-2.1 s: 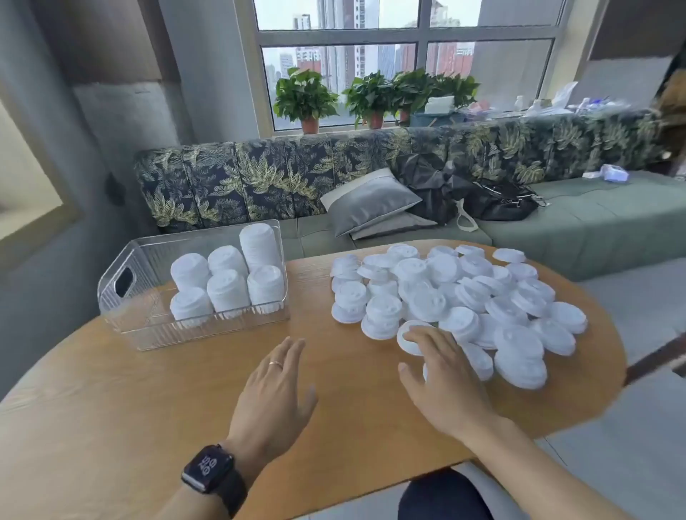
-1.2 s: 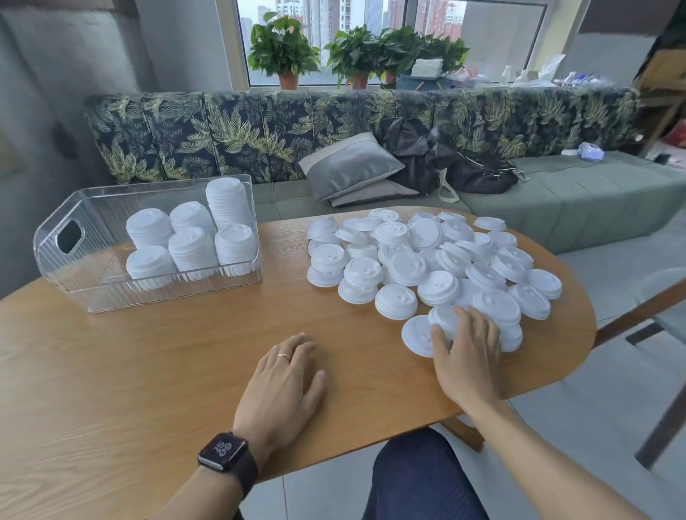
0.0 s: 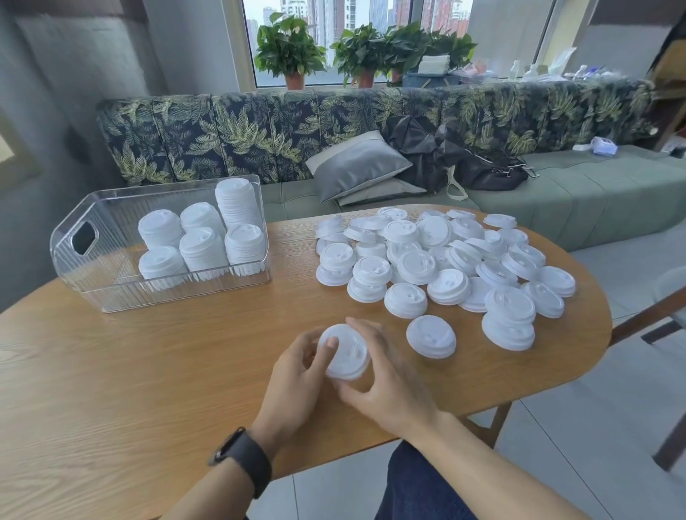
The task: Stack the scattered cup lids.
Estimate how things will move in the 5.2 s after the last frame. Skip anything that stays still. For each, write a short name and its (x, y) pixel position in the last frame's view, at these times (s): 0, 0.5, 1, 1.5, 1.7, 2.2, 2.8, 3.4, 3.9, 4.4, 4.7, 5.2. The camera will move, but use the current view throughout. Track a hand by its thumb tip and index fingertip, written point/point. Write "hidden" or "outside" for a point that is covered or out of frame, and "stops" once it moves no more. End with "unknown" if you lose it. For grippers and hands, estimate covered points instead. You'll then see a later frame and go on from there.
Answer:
white plastic cup lid: (343, 351) (323, 342) (316, 332) (316, 339) (317, 339) (322, 342) (323, 343) (327, 337) (328, 337) (328, 318) (335, 306) (338, 304)
white plastic cup lid: (431, 336) (428, 333) (397, 327) (346, 338) (346, 331) hidden hidden hidden hidden hidden hidden hidden
white plastic cup lid: (405, 298) (405, 298) (405, 298) (405, 298) (405, 298) (405, 298) (405, 298) (405, 298) (405, 298) (405, 298) (404, 295) (392, 305)
left hand: (335, 340)/(335, 332) (304, 336)/(313, 335) (297, 334)/(309, 336) (297, 336)/(311, 337) (299, 336)/(312, 336) (300, 338)/(311, 337) (302, 339)/(310, 337) (317, 348)/(313, 337) (317, 346)/(313, 337) (313, 325)/(310, 325) (318, 316)/(317, 317) (321, 314)/(320, 314)
right hand: (335, 376)/(350, 319) (405, 333)/(447, 305) (374, 346)/(401, 307) (332, 374)/(349, 323) (337, 360)/(338, 323) (354, 343)/(337, 327) (342, 332)/(330, 333) (344, 337)/(342, 331) (341, 345)/(339, 332) (397, 315)/(413, 295) (389, 299)/(422, 283) (369, 323)/(400, 287)

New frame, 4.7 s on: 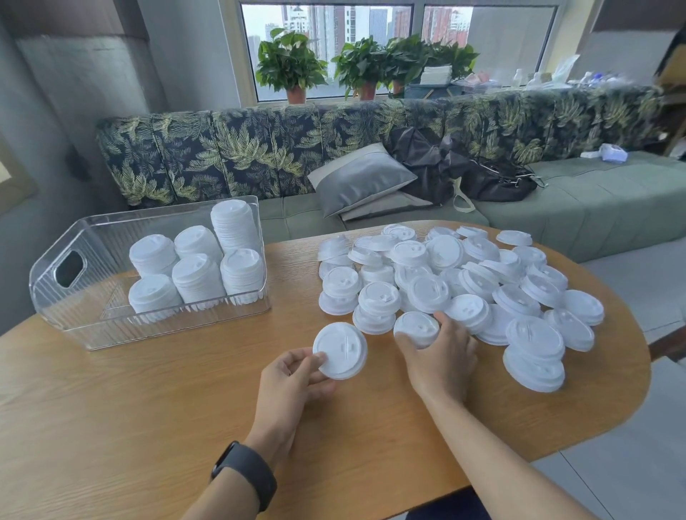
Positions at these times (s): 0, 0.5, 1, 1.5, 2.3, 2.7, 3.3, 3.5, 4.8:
white plastic cup lid: (340, 350) (343, 347) (326, 370) (325, 370) (325, 372) (330, 378) (334, 387) (334, 386) (333, 350)
white plastic cup lid: (416, 327) (402, 341) (356, 366) hidden hidden hidden hidden hidden hidden
left hand: (321, 356)/(320, 355) (324, 353)/(323, 352) (303, 380)/(307, 375) (301, 380)/(306, 375) (303, 379)/(305, 373) (309, 385)/(304, 375) (311, 383)/(314, 377) (315, 387)/(315, 378) (318, 356)/(317, 358)
right hand: (399, 332)/(435, 313) (378, 361)/(411, 320) (336, 409)/(368, 342) (364, 378)/(345, 372) (356, 383)/(338, 376) (339, 387)/(345, 362) (354, 374)/(345, 366) (356, 372)/(346, 365) (392, 338)/(429, 323)

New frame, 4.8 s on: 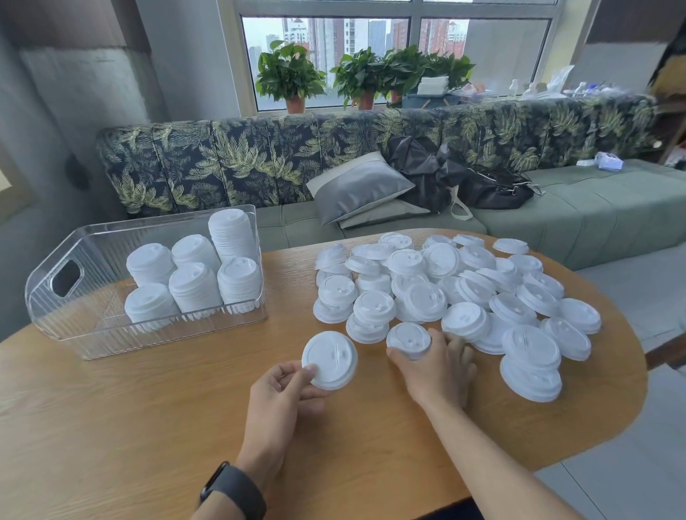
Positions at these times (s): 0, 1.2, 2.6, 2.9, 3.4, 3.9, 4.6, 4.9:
white plastic cup lid: (329, 359) (306, 379) (320, 389) (316, 402) (316, 405) (315, 418) (329, 399) (316, 383)
white plastic cup lid: (408, 339) (342, 383) hidden hidden hidden hidden hidden hidden
left hand: (314, 366)/(312, 368) (282, 393)/(288, 388) (296, 394)/(300, 389) (292, 389)/(301, 388) (294, 393)/(300, 392) (301, 395)/(308, 395) (310, 404)/(312, 398) (302, 401)/(304, 391)
right hand: (389, 347)/(425, 332) (352, 402)/(340, 373) (332, 397)/(338, 372) (328, 401)/(328, 382) (336, 390)/(325, 385) (329, 391)/(320, 389) (349, 375)/(336, 381) (329, 401)/(333, 382)

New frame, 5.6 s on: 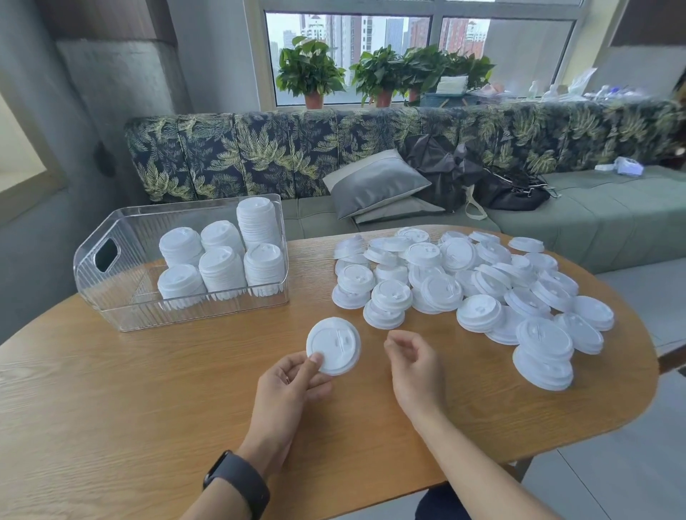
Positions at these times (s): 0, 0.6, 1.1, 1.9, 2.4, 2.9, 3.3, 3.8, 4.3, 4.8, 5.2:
white plastic cup lid: (333, 345) (337, 329) (336, 329) (332, 366) (340, 372) (347, 376) (349, 378) (343, 374) (344, 380) stops
white plastic cup lid: (391, 295) (391, 292) (403, 297) (383, 373) (372, 381) hidden hidden hidden hidden hidden hidden
left hand: (320, 355)/(322, 356) (324, 334)/(326, 339) (321, 335)/(323, 339) (312, 372)/(320, 373) (317, 374)/(330, 373) (324, 376)/(336, 375) (326, 376)/(337, 376) (323, 375)/(329, 373) (323, 375)/(325, 376) (321, 374)/(324, 376) (326, 379)/(329, 375)
right hand: (388, 340)/(389, 335) (372, 304)/(409, 291) (384, 315)/(421, 287) (366, 404)/(388, 345) (354, 415)/(370, 347) (349, 421)/(362, 349) (362, 424)/(361, 347) (359, 378)/(358, 362) (366, 373)/(355, 366) (361, 371)/(350, 372) (363, 367)/(352, 368)

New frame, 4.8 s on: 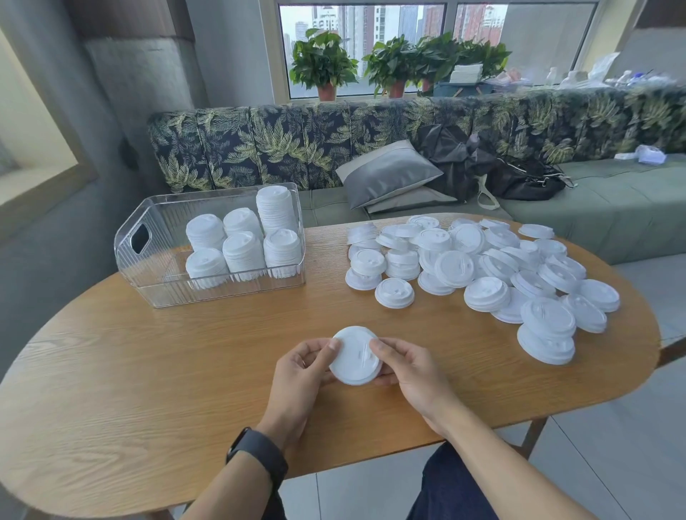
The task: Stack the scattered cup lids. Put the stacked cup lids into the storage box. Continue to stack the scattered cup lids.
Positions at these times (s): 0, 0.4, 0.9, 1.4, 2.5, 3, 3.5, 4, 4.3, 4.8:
white plastic cup lid: (355, 355) (356, 351) (354, 346) (318, 324) (233, 230) stops
white plastic cup lid: (394, 293) (394, 293) (394, 293) (394, 293) (394, 293) (394, 293) (394, 293) (394, 293) (393, 292) (373, 297)
left hand: (337, 341)/(339, 345) (341, 346)/(343, 344) (338, 346)/(339, 343) (338, 352)/(299, 297) (240, 247)/(219, 225) (228, 246)/(218, 225) (298, 313)/(285, 340) (342, 310)/(328, 334) (346, 305)/(333, 327) (326, 304)/(332, 308)
right hand: (373, 340)/(362, 342) (374, 336)/(365, 338) (370, 342)/(365, 336) (332, 317)/(323, 320) (254, 278)/(250, 281) (265, 285)/(261, 287) (342, 300)/(338, 304) (385, 301)/(419, 282) (382, 302)/(407, 288) (363, 315)/(384, 292)

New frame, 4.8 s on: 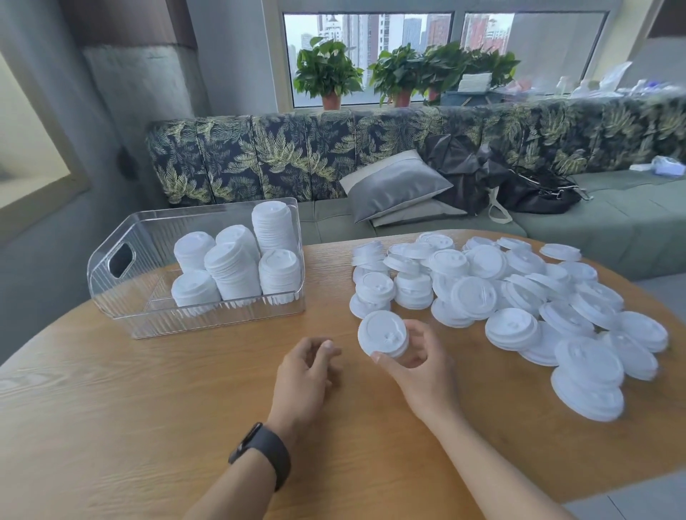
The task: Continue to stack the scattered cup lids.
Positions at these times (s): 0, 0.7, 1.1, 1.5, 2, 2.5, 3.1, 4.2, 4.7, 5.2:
white plastic cup lid: (383, 333) (333, 336) (328, 311) (330, 309) (326, 320) (330, 356) (336, 368) (348, 373) (346, 381) (348, 389)
white plastic cup lid: (375, 286) (375, 286) (375, 286) (373, 287) (369, 309) (372, 356) (364, 365) hidden hidden hidden
left hand: (328, 342)/(335, 345) (322, 341)/(317, 340) (315, 315)/(312, 316) (317, 311)/(313, 311) (311, 326)/(311, 329) (311, 367)/(316, 369) (312, 373)/(322, 374) (321, 366)/(327, 368) (324, 368)/(328, 373) (326, 371)/(331, 379)
right hand: (371, 356)/(396, 328) (382, 340)/(395, 320) (371, 304)/(400, 287) (358, 292)/(394, 279) (354, 328)/(382, 297) (368, 386)/(389, 338) (359, 401)/(360, 376) (356, 386)/(350, 372) (361, 371)/(347, 372) (361, 366)/(345, 375)

